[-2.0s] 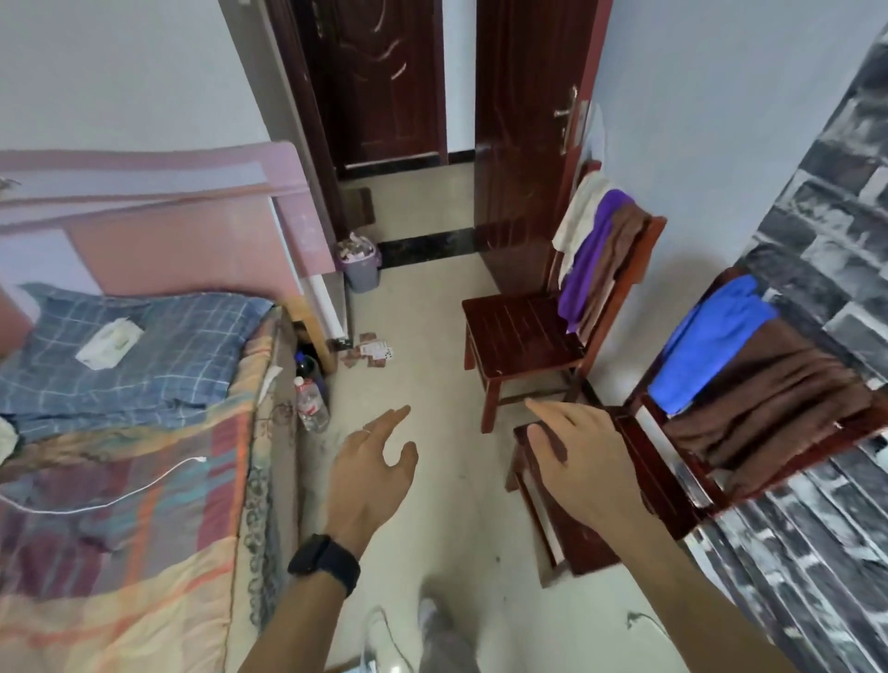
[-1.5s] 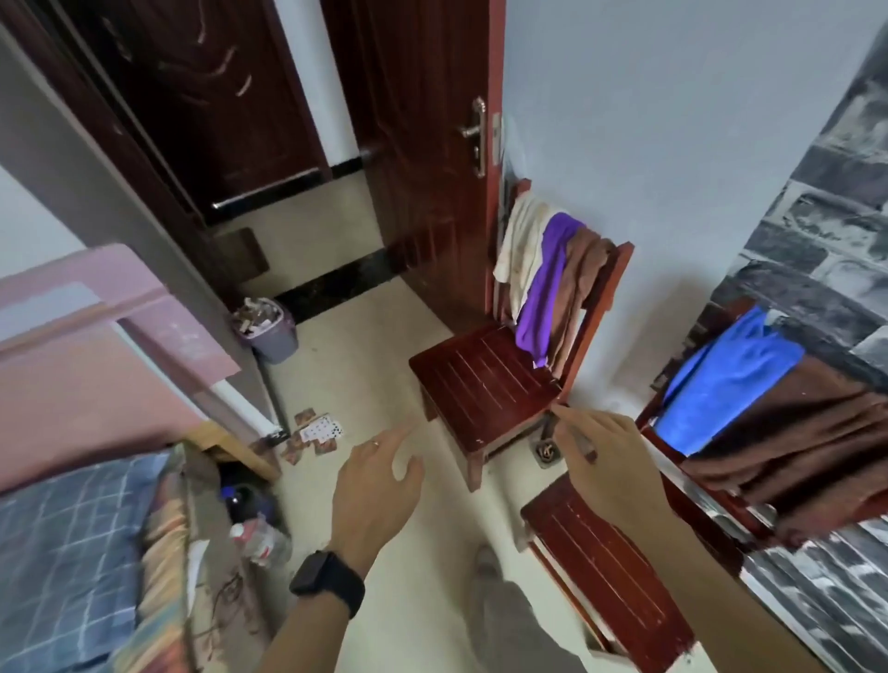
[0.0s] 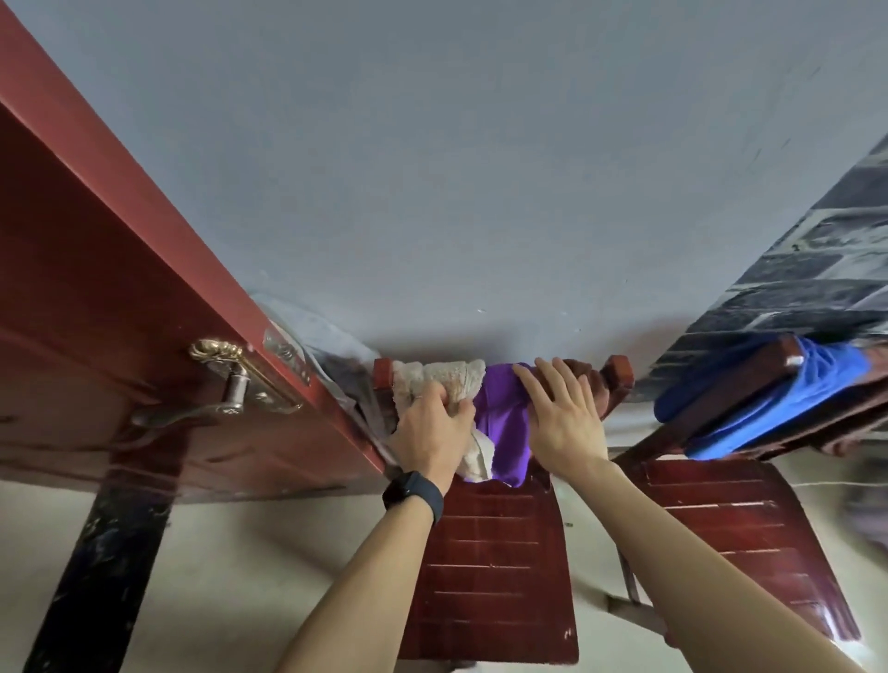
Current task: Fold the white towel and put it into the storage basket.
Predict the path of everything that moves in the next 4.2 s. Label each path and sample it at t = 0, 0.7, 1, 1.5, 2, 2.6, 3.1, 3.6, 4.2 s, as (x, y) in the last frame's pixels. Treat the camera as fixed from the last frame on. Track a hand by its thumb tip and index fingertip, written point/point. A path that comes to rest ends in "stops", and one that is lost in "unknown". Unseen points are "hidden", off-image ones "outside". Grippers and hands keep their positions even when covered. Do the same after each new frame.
white towel: (447, 389) (487, 390) (537, 499) outside (614, 586) (601, 560) (558, 557) (532, 582) (499, 648)
left hand: (466, 397)/(447, 401) (467, 294)/(513, 339) (636, 434)/(640, 455) (663, 629)/(672, 624) (525, 576)/(531, 585) (495, 556)/(480, 506) (450, 554)/(460, 532) (425, 575)/(423, 533) (390, 635)/(395, 625)
right hand: (536, 407)/(524, 365) (549, 391)/(552, 426) (642, 422)/(573, 430) (713, 621)/(646, 627) (782, 598)/(768, 598) (787, 573)/(738, 555) (732, 563)/(735, 549) (700, 613)/(695, 575) (627, 660)/(626, 648)

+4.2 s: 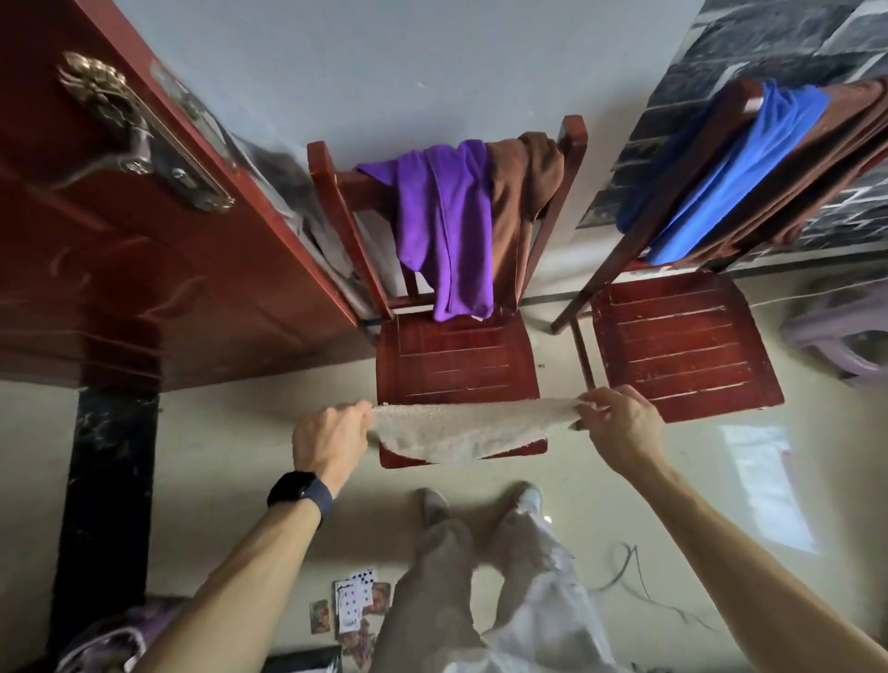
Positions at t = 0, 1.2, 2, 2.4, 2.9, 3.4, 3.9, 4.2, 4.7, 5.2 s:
white towel: (472, 427) (457, 371) (459, 389) (459, 388) (465, 387) (477, 402) (468, 337) (465, 316) (469, 409) (472, 407)
left hand: (365, 412)/(371, 408) (399, 412)/(395, 414) (398, 437)/(386, 448) (400, 437)/(397, 442) (393, 421)/(390, 424) (385, 418)/(381, 420) (355, 288)/(351, 290) (367, 331)/(364, 334) (402, 467)/(400, 463) (401, 451)/(398, 450)
right hand: (582, 406)/(582, 399) (517, 400)/(523, 406) (513, 437)/(520, 437) (519, 437)/(529, 437) (547, 413)/(547, 414) (565, 419)/(569, 415) (580, 285)/(582, 286) (560, 324)/(563, 325) (540, 477)/(545, 471) (552, 447)/(554, 439)

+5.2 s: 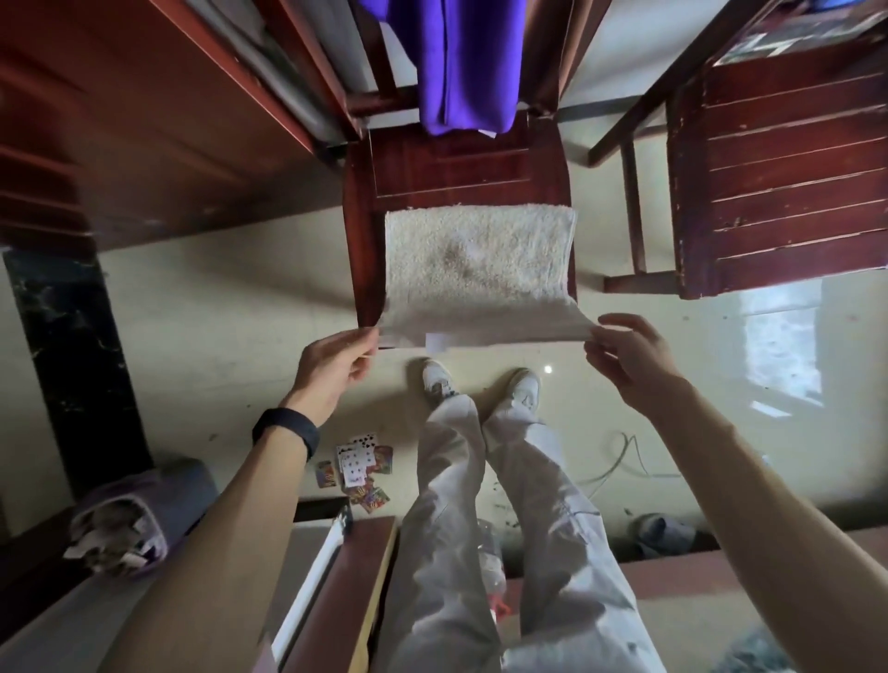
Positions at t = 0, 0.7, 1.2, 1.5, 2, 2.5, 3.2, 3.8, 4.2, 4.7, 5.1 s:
white towel: (480, 278) (466, 167) (465, 234) (470, 304) (468, 288) (470, 282) (469, 281) (475, 279) (479, 275) (475, 257) (473, 261)
left hand: (379, 342)/(376, 338) (281, 125)/(280, 126) (346, 298)/(341, 297) (373, 369)/(370, 367) (384, 255)/(378, 270) (382, 238)/(378, 247) (452, 290)/(445, 252) (438, 231)/(436, 233) (440, 227)/(440, 219) (476, 234)/(484, 193) (442, 309)/(425, 319)
right hand: (593, 334)/(597, 322) (659, 96)/(665, 80) (606, 286)/(608, 274) (573, 357)/(573, 348) (551, 235)/(553, 247) (562, 231)/(563, 236) (494, 263)/(505, 228) (524, 232)/(527, 234) (527, 225)/(531, 215) (516, 279)/(543, 255) (515, 314)/(523, 320)

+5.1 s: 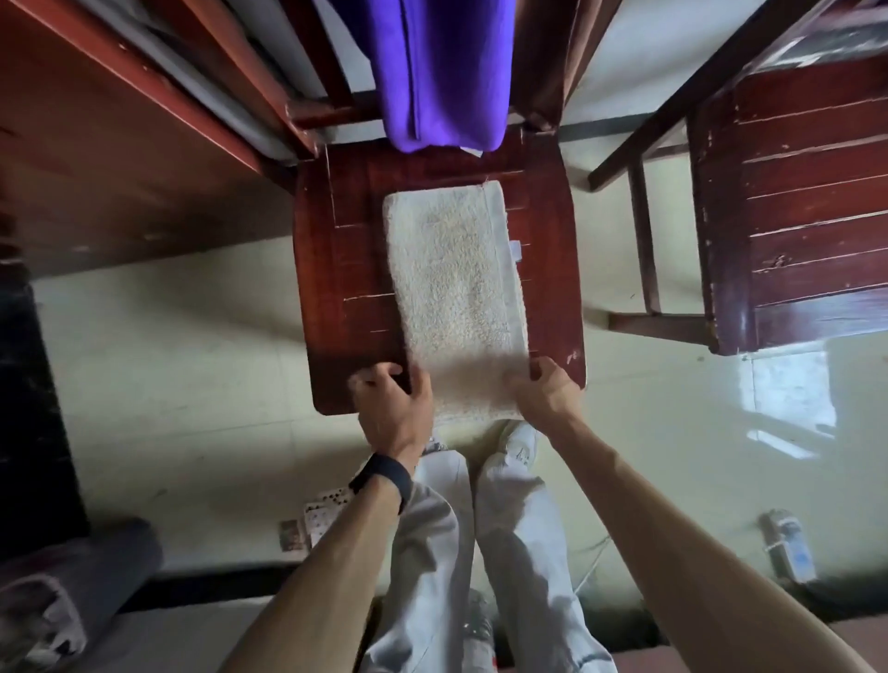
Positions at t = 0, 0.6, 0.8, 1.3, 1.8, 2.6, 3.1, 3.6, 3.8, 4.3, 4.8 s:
white towel: (458, 301) (464, 366) (464, 373) (461, 323) (462, 317) (459, 321) (464, 319) (469, 315) (503, 327) outside hidden
left hand: (417, 363)/(397, 372) (424, 446)/(397, 436) (409, 440)/(427, 428) (418, 295)/(418, 317) (402, 281)/(409, 304) (439, 307)/(432, 265) (406, 291)/(386, 290) (422, 297)/(415, 304) (442, 315)/(445, 304) outside unknown
right hand: (511, 370)/(520, 376) (517, 443)/(534, 425) (529, 439)/(513, 428) (518, 293)/(516, 323) (525, 281)/(517, 304) (483, 290)/(488, 253) (516, 305)/(533, 308) (502, 310)/(514, 309) (551, 318)/(559, 308) outside unknown

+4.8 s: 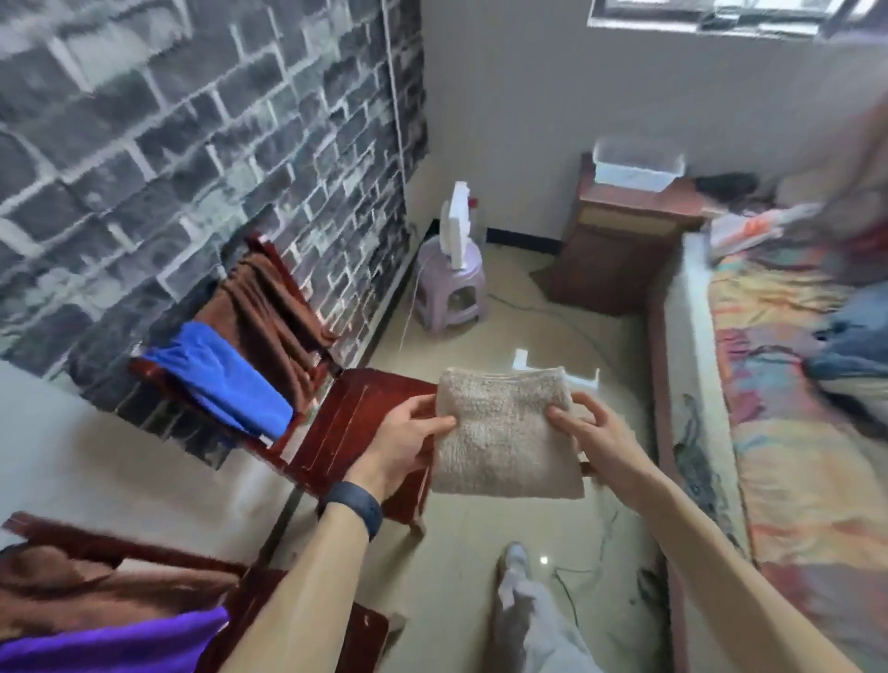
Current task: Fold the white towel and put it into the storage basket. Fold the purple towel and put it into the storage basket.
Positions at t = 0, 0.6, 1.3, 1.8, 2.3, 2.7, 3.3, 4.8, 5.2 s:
white towel: (505, 434) (631, 242) (629, 146) (634, 131) (618, 158) (618, 158) (602, 165) (602, 165) hidden
left hand: (452, 422)/(449, 400) (593, 228)/(588, 221) (605, 139)/(604, 139) (613, 127)/(608, 130) (605, 144)/(598, 150) (610, 145)/(606, 144) (600, 181)/(603, 161) (514, 130)/(499, 136) (516, 210)/(496, 220)
right hand: (548, 408)/(548, 398) (673, 227)/(673, 225) (657, 136)/(658, 137) (655, 120)/(654, 123) (635, 152)/(635, 163) (633, 161)/(640, 168) (615, 176)/(616, 164) (533, 107)/(520, 116) (500, 153)/(487, 162)

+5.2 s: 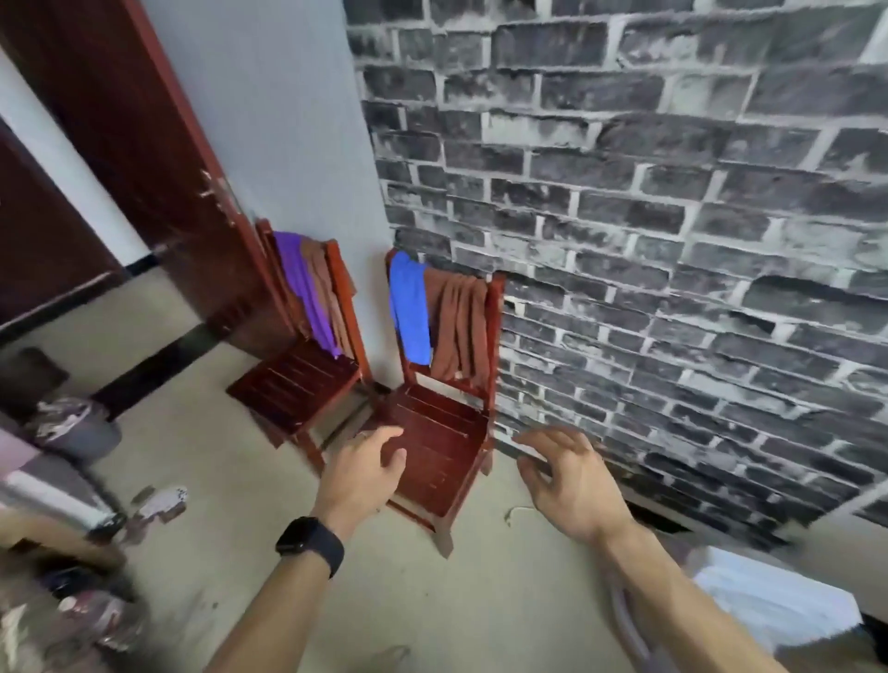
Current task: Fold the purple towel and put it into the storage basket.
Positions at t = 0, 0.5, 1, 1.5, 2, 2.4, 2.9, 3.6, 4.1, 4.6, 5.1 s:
purple towel: (304, 289) (304, 289) (304, 289) (304, 289) (314, 278) (297, 254) (262, 261) (249, 331) (255, 320) (246, 361) (268, 385)
left hand: (403, 448)/(403, 428) (211, 369)/(213, 356) (191, 294)/(194, 289) (220, 248)/(227, 245) (264, 242)/(276, 224) (264, 236)/(272, 229) (213, 217)/(221, 216) (201, 259)/(199, 264) (191, 268)/(198, 264) (185, 305)/(184, 311) (245, 317)/(239, 323)
right hand: (524, 457)/(514, 439) (291, 360)/(285, 348) (239, 290)/(236, 287) (272, 253)/(293, 255) (287, 238)/(301, 249) (277, 209)/(278, 218) (244, 214)/(242, 220) (267, 290)/(261, 308) (253, 302)/(268, 293) (243, 341)/(249, 350) (297, 348)/(299, 353)

